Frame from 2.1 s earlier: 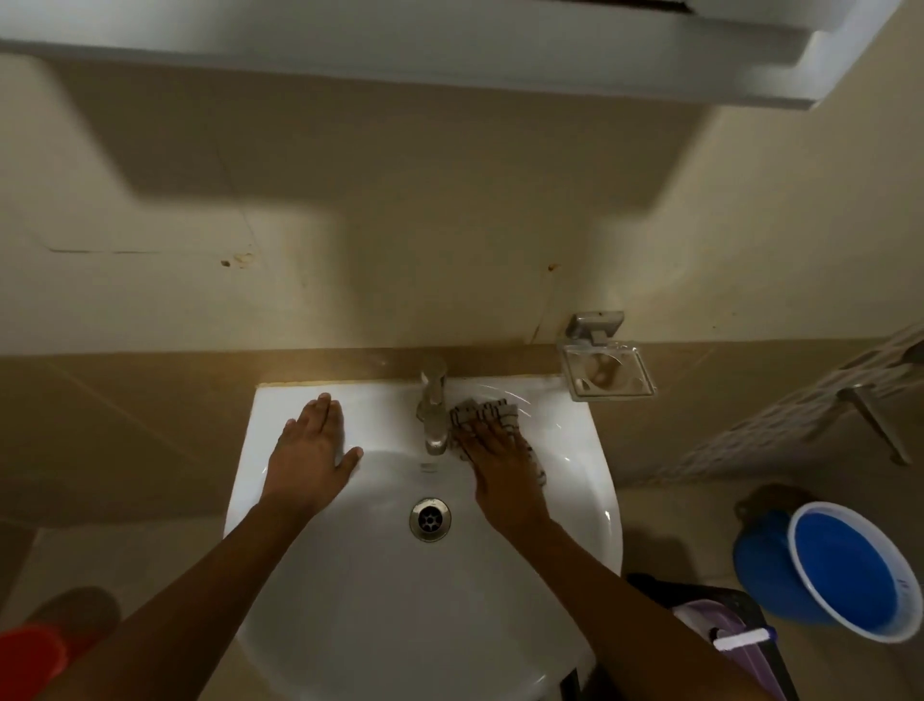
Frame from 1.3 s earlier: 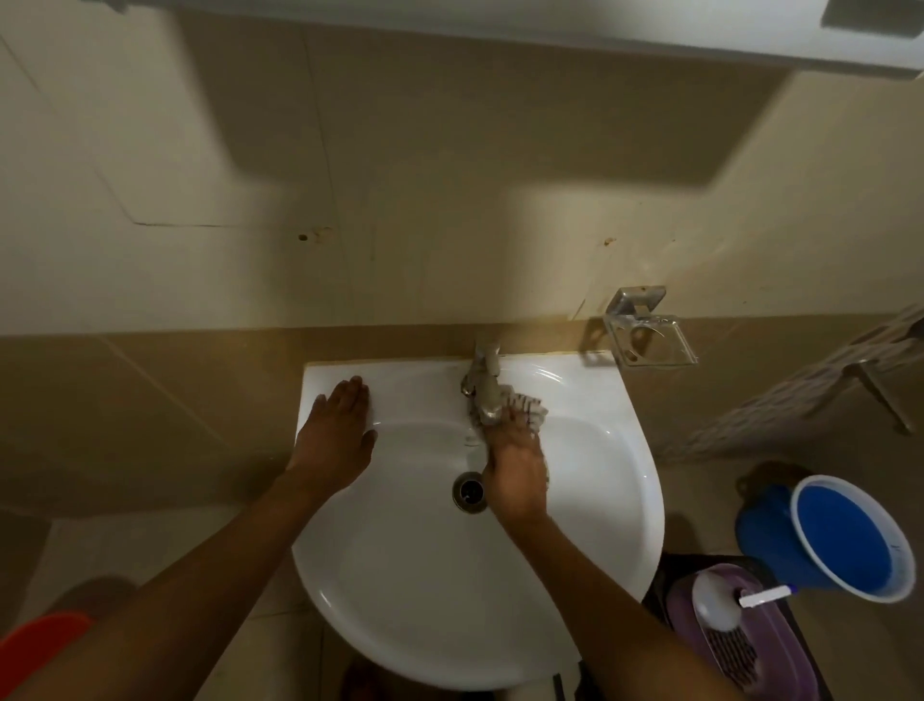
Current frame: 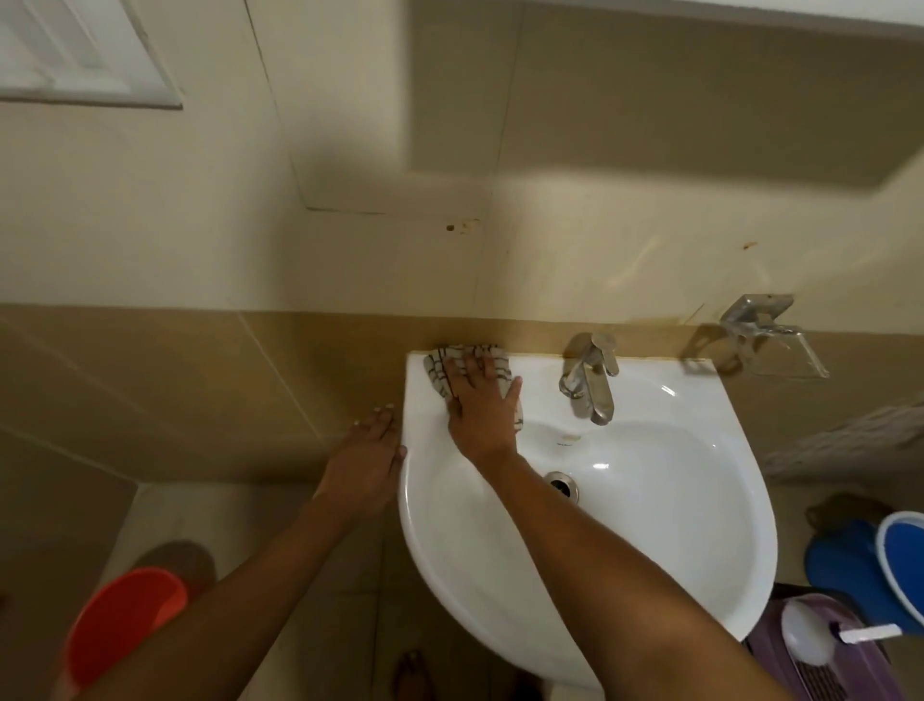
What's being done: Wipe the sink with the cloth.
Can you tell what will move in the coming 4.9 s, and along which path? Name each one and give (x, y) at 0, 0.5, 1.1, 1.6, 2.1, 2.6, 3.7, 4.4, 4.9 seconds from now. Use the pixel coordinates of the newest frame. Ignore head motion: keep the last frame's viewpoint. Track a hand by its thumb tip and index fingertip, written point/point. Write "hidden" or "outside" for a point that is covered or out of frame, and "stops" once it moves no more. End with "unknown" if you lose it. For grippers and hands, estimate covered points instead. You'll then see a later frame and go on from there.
cream plaid cloth: (471, 376) (411, 443) (529, 648) (735, 611) (738, 484) (656, 564) (674, 502) (590, 433) (623, 463)
left hand: (401, 442)/(396, 410) (393, 499)/(399, 499) (435, 575)/(417, 529) (457, 600)/(423, 564) (430, 561)/(414, 500) (429, 503)/(410, 450) (428, 494)/(414, 440) stops
right hand: (458, 397)/(453, 354) (401, 481)/(388, 444) outside/(507, 672) (747, 667)/(707, 614) (730, 508)/(692, 467) (617, 571)/(617, 543) (678, 520)/(639, 505) (607, 458)/(577, 459) (631, 497)/(639, 464)

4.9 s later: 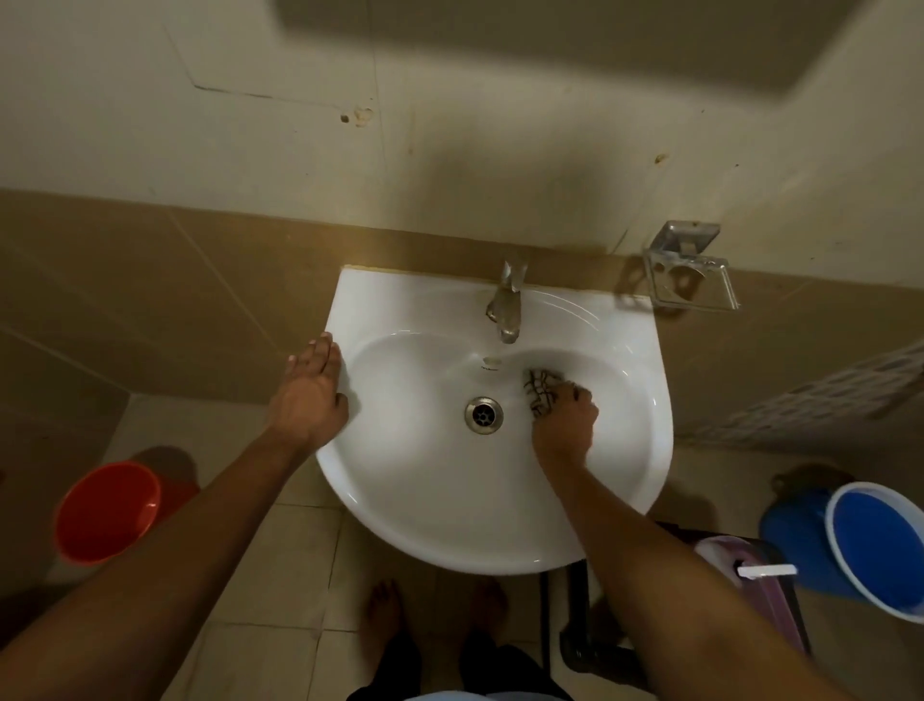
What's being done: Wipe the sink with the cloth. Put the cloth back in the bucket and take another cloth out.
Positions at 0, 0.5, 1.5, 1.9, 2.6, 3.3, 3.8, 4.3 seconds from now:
cream plaid cloth: (544, 392) (390, 366) (457, 457) (397, 502) (586, 569) (810, 675) (836, 593) (900, 658)
left hand: (335, 396)/(330, 343) (330, 395)/(329, 342) (329, 393)/(326, 342) (326, 398)/(326, 347) (472, 481)/(476, 429) (856, 683)/(849, 638) (844, 567)/(848, 551) outside
right hand: (545, 422)/(561, 394) (391, 363)/(414, 351) (448, 478)/(465, 445) (393, 477)/(388, 475) (596, 575)/(588, 536) (821, 653)/(850, 584) (852, 644)/(862, 597) (913, 686)/outside

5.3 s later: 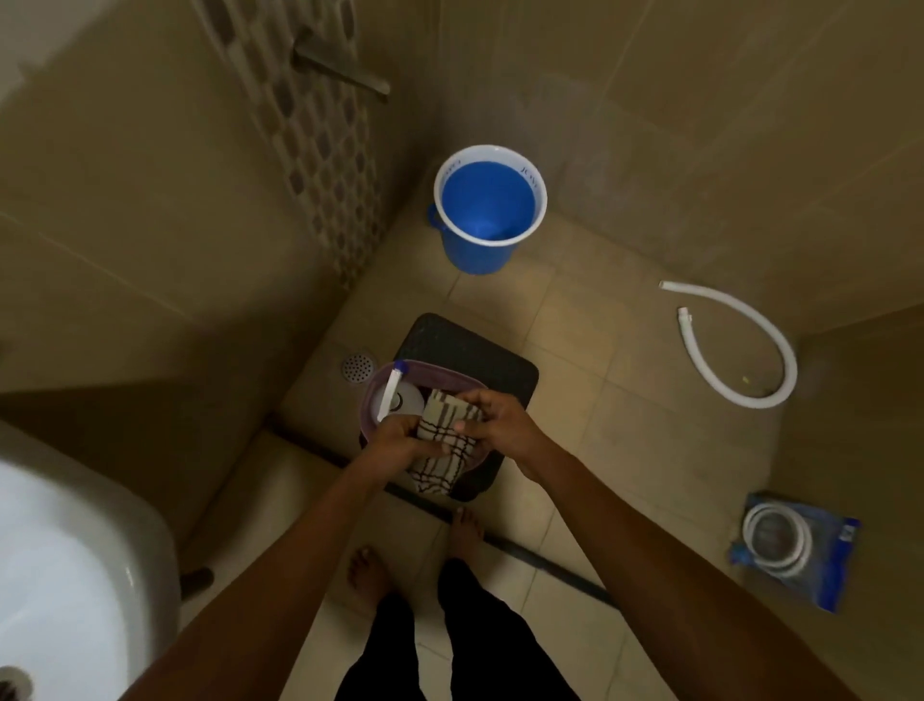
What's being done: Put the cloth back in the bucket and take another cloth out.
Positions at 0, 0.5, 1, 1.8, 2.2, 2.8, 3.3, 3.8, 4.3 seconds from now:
cream plaid cloth: (445, 439) (417, 444) (406, 449) (414, 447) (432, 444) (468, 415) (468, 415) (466, 416) hidden
dark brown checkered cloth: (447, 420) (447, 420) (445, 411) (452, 408) (493, 427) (532, 442) (523, 444) (517, 444) (489, 436)
left hand: (445, 451)/(448, 435) (415, 457)/(415, 438) (404, 461)/(409, 442) (414, 455)/(413, 439) (431, 454)/(431, 435) (458, 419)/(455, 411) (454, 419)/(451, 411) (459, 429)/(457, 430) (469, 399)/(491, 403)
right hand: (457, 427)/(456, 404) (453, 426)/(459, 420) (436, 412)/(452, 414) (454, 408)/(466, 395) (505, 419)/(509, 413) (541, 438)/(546, 422) (534, 440)/(538, 423) (526, 441)/(530, 425) (509, 431)/(504, 405)

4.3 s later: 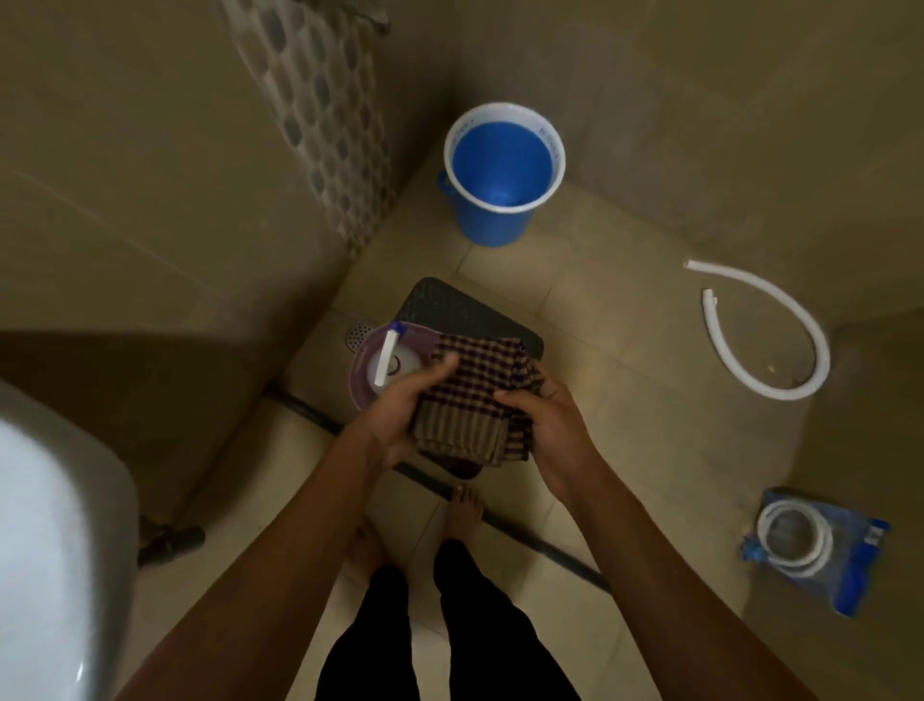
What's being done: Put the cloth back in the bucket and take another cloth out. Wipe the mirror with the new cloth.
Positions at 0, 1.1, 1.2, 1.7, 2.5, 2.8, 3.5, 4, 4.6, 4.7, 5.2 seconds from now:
dark brown checkered cloth: (475, 399) outside hidden hidden hidden hidden hidden hidden hidden hidden hidden
left hand: (453, 355)/(478, 362) outside unknown
right hand: (498, 395)/(494, 367) outside unknown

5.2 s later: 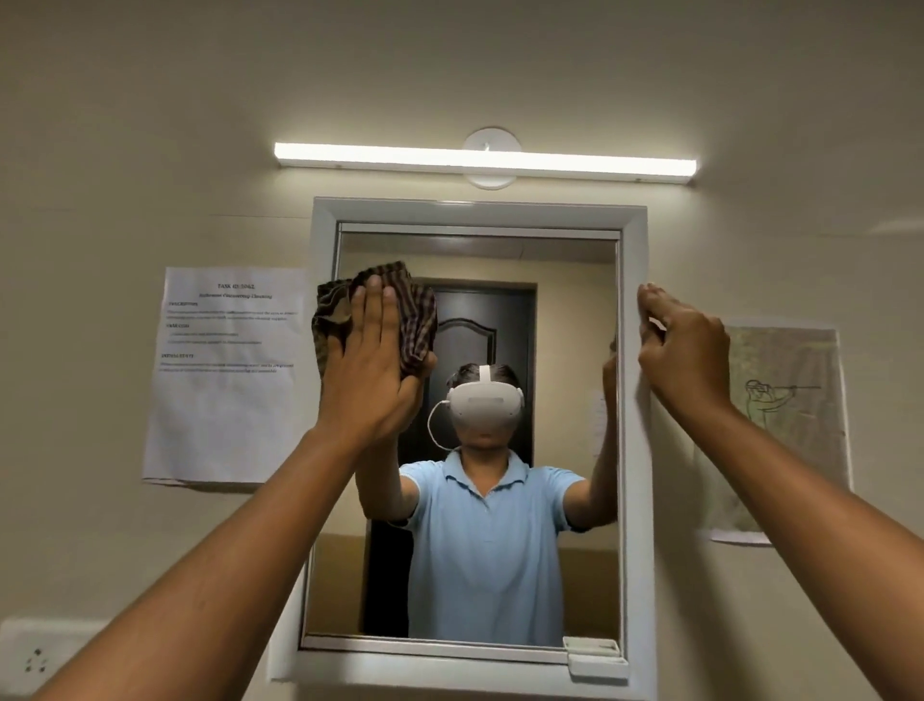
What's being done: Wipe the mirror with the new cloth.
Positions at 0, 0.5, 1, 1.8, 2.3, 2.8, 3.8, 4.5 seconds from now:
dark brown checkered cloth: (374, 319) (496, 308) (582, 350) (426, 323) (377, 396) (489, 377) (461, 417) (398, 462)
left hand: (424, 354)/(384, 287) (548, 346)/(511, 276) (623, 392)/(612, 323) (460, 361)/(449, 293) (414, 444)/(391, 370) (531, 416)/(508, 344) (487, 460)/(482, 390) (451, 498)/(413, 431)
right hand: (645, 328)/(645, 288) (652, 360)/(643, 314) (647, 365)/(640, 321) (648, 381)/(645, 335) (643, 373)/(648, 336) (644, 387)/(653, 352) (648, 434)/(650, 390) (652, 472)/(640, 413)

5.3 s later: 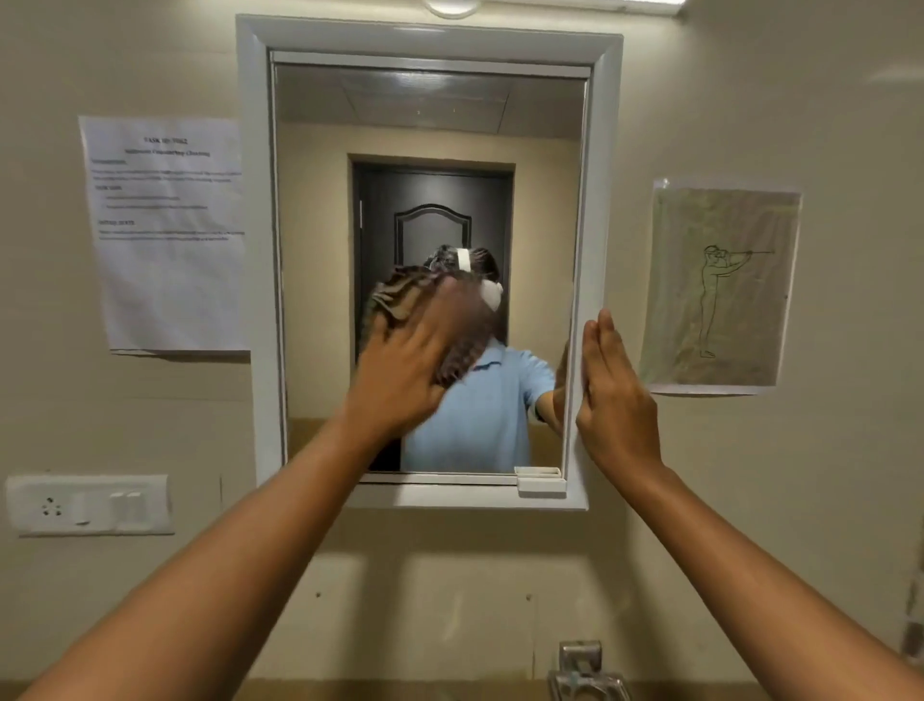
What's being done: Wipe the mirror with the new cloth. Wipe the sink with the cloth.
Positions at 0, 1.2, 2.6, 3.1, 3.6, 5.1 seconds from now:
dark brown checkered cloth: (430, 322) (535, 430) (301, 670) outside outside outside
left hand: (455, 366)/(452, 295) (566, 478)/(566, 412) (287, 625)/(328, 620) outside outside/(300, 698) outside
right hand: (583, 393)/(590, 323) (597, 430)/(589, 358) (516, 672)/(512, 593) outside outside outside

